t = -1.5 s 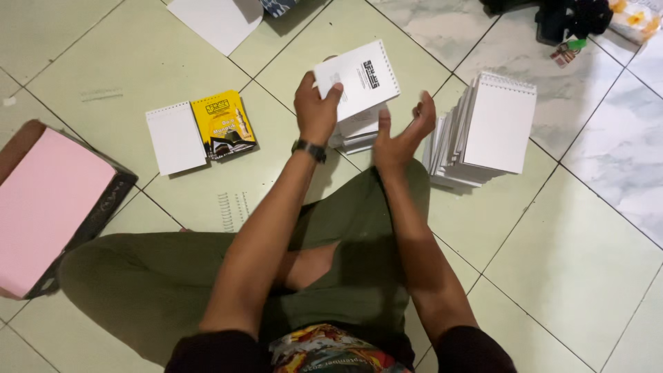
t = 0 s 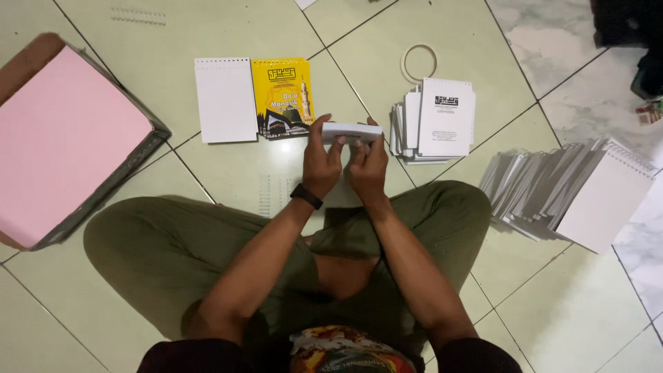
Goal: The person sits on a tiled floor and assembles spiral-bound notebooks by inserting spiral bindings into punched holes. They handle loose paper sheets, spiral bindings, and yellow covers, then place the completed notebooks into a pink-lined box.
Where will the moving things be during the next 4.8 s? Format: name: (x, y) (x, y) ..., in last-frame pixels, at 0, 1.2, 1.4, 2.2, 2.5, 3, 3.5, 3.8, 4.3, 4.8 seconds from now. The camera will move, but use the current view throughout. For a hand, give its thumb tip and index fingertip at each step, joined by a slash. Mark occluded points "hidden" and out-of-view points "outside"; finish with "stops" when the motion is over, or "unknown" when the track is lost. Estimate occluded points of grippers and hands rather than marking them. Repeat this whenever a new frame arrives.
white punched page stack with printed logo: (350, 133) (354, 132) (352, 133) (198, 86) (172, 79) (188, 89) (185, 100) (171, 117) (119, 103) (109, 101)
yellow printed cover: (282, 96) (282, 96) (282, 96) (282, 96) (283, 97) (279, 105) (198, 94) (201, 91) (131, 78) (122, 79)
white-backed punched back cover: (226, 99) (226, 99) (226, 99) (226, 99) (226, 99) (226, 99) (226, 99) (226, 99) (226, 99) (206, 102)
left hand: (341, 139)/(328, 117) (336, 138)/(335, 130) (340, 137)/(336, 130) (189, 88)/(174, 78) (164, 81)/(148, 73) (180, 90)/(167, 83) (209, 105)/(198, 95) (124, 92)/(177, 73) (98, 85)/(85, 79) (85, 90)/(78, 85)
right hand: (362, 143)/(370, 121) (365, 147)/(364, 130) (359, 146)/(362, 140) (279, 149)/(289, 95) (287, 151)/(278, 116) (290, 121)/(288, 119) (224, 134)/(198, 118) (222, 135)/(196, 116) (239, 147)/(220, 111) (243, 132)/(231, 131)

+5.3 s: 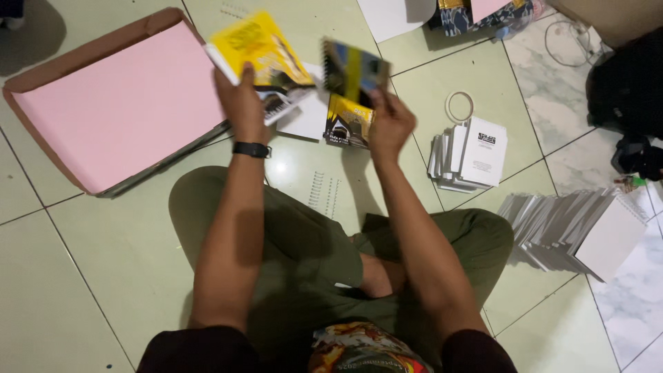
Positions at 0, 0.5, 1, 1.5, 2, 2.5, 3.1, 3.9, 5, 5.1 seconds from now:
white punched page stack with printed logo: (264, 83) (356, 121) (410, 154) (415, 157) (410, 160) (407, 160) (402, 167) (358, 114) (380, 175) (379, 176)
yellow printed cover: (261, 62) (343, 76) hidden hidden hidden hidden hidden hidden hidden hidden
white-backed punched back cover: (355, 73) (360, 120) (417, 159) (428, 162) (423, 163) (418, 164) (418, 171) (370, 110) (392, 169) (390, 170)
white wire spiral binding: (331, 196) (331, 196) (331, 196) (331, 196) (331, 196) (331, 196) (351, 188) (379, 176) (424, 155) (425, 151)
left hand: (247, 66)/(235, 58) (350, 102)/(321, 94) (402, 159)/(397, 138) (415, 152)/(403, 137) (415, 156)/(403, 150) (402, 164)/(396, 147) (404, 165)/(399, 145) (367, 109)/(340, 87) (384, 170)/(385, 155) (382, 170)/(384, 156)
right hand: (373, 92)/(376, 87) (370, 170)/(368, 127) (408, 168)/(413, 160) (410, 169)/(418, 164) (409, 169)/(410, 164) (404, 177)/(410, 169) (401, 181)/(403, 178) (385, 185)/(385, 167) (424, 156)/(442, 133) (422, 156)/(444, 130)

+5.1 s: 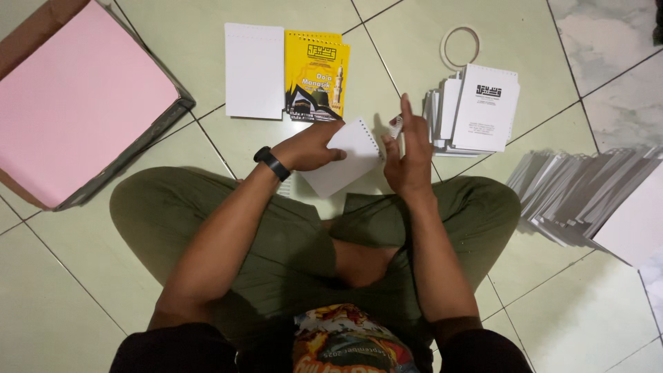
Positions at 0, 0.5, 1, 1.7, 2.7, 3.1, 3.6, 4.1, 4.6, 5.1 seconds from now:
white punched page stack with printed logo: (343, 159) (341, 160) (346, 167) (345, 179) (341, 177) (340, 171) (340, 160) (341, 158) (339, 158) (338, 153)
white-backed punched back cover: (343, 159) (341, 160) (346, 167) (345, 179) (341, 177) (340, 171) (340, 160) (341, 158) (339, 158) (338, 153)
white wire spiral binding: (395, 124) (373, 131) (378, 149) (378, 169) (372, 146) (373, 143) (376, 135) (380, 135) (374, 134) (381, 132)
left hand: (345, 153)/(349, 133) (344, 155)/(354, 131) (345, 162)/(360, 135) (343, 175)/(361, 153) (346, 170)/(366, 136) (345, 164)/(363, 134) (348, 157)/(358, 119) (347, 152)/(359, 118) (346, 152)/(356, 123) (346, 146)/(356, 115)
right hand: (388, 133)/(407, 100) (369, 135)/(372, 119) (369, 146)/(374, 139) (362, 148)/(363, 146) (363, 144)/(371, 150) (363, 141)/(369, 143) (375, 129)/(375, 136) (368, 131)/(376, 134) (377, 133)/(377, 140) (375, 136)/(380, 135)

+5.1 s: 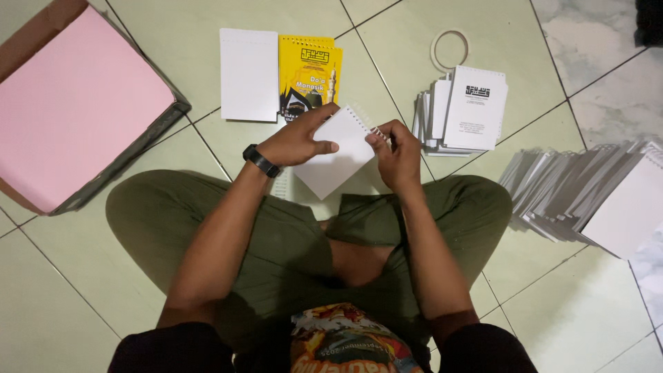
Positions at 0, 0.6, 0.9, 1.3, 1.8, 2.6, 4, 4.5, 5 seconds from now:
white punched page stack with printed logo: (334, 153) (330, 147) (333, 149) (334, 155) (339, 163) (348, 175) (404, 304) (407, 296) (427, 289)
white-backed punched back cover: (334, 153) (330, 147) (333, 149) (334, 155) (339, 163) (348, 175) (404, 304) (407, 296) (427, 289)
white wire spiral binding: (374, 132) (358, 118) (362, 120) (361, 127) (364, 138) (377, 148) (428, 328) (483, 333) (493, 320)
left hand: (341, 146)/(350, 117) (327, 138)/(338, 107) (335, 142)/(344, 113) (336, 148)/(347, 118) (345, 157)/(357, 125) (347, 174)/(371, 138) (398, 317)/(418, 308) (448, 334)/(459, 338) (459, 310)/(473, 320)
right hand: (369, 137)/(374, 136) (370, 136)/(375, 135) (371, 140)/(381, 136) (368, 144)/(375, 142) (367, 146)/(372, 145) (366, 159)/(371, 139) (437, 326)/(443, 309) (463, 340)/(469, 368) (490, 313)/(486, 323)

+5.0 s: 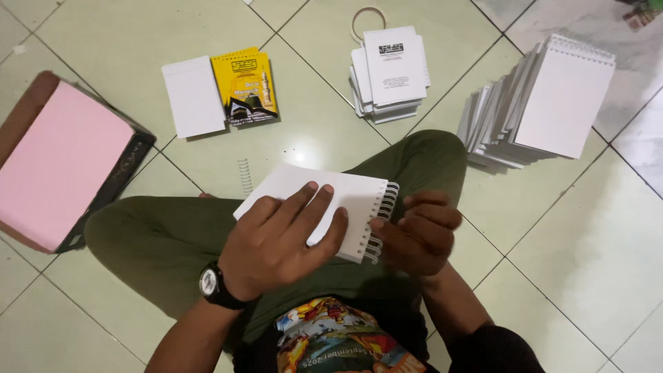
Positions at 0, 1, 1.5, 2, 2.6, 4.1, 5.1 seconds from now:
white punched page stack with printed logo: (319, 211) (571, 93) (565, 96) stops
white-backed punched back cover: (319, 211) (571, 93) (565, 96) stops
white wire spiral binding: (380, 222) (585, 46) stops
white punched page stack with printed logo: (395, 65) (395, 65) (395, 65) (391, 63) (340, 104) (302, 112) (299, 115)
left hand: (333, 214)/(340, 217) (559, 107)/(521, 59) (360, 124)/(363, 110) (378, 87)/(359, 63) (325, 96)/(312, 77) (288, 119)/(282, 105) (283, 123)/(271, 103)
right hand: (382, 218)/(375, 226) (575, 120)/(605, 107) (422, 86)/(435, 68) (403, 82)/(427, 63) (348, 127)/(361, 92) (314, 123)/(316, 109) (311, 128)/(308, 117)

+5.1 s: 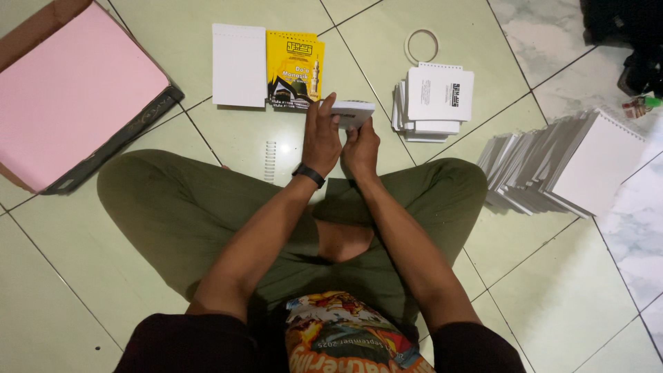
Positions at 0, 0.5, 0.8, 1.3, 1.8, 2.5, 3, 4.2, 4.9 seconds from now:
white punched page stack with printed logo: (350, 113) (343, 113) (337, 115) (339, 110) (339, 112) (344, 114) (339, 107) (204, 35) (232, 87)
yellow printed cover: (295, 73) (295, 73) (295, 73) (295, 73) (295, 73) (295, 73) (295, 73) (295, 73) (233, 51)
left hand: (335, 117)/(333, 94) (335, 111)/(321, 93) (329, 101)/(319, 87) (331, 101)/(318, 84) (332, 103)/(319, 81) (341, 101)/(332, 88) (336, 104)/(325, 89) (197, 29)/(191, 28) (231, 46)/(229, 39)
right hand: (356, 129)/(356, 117) (347, 130)/(352, 122) (346, 136)/(347, 120) (351, 123)/(351, 105) (354, 124)/(353, 107) (355, 120)/(358, 108) (351, 112)/(356, 97) (312, 116)/(285, 97) (246, 86)/(226, 71)

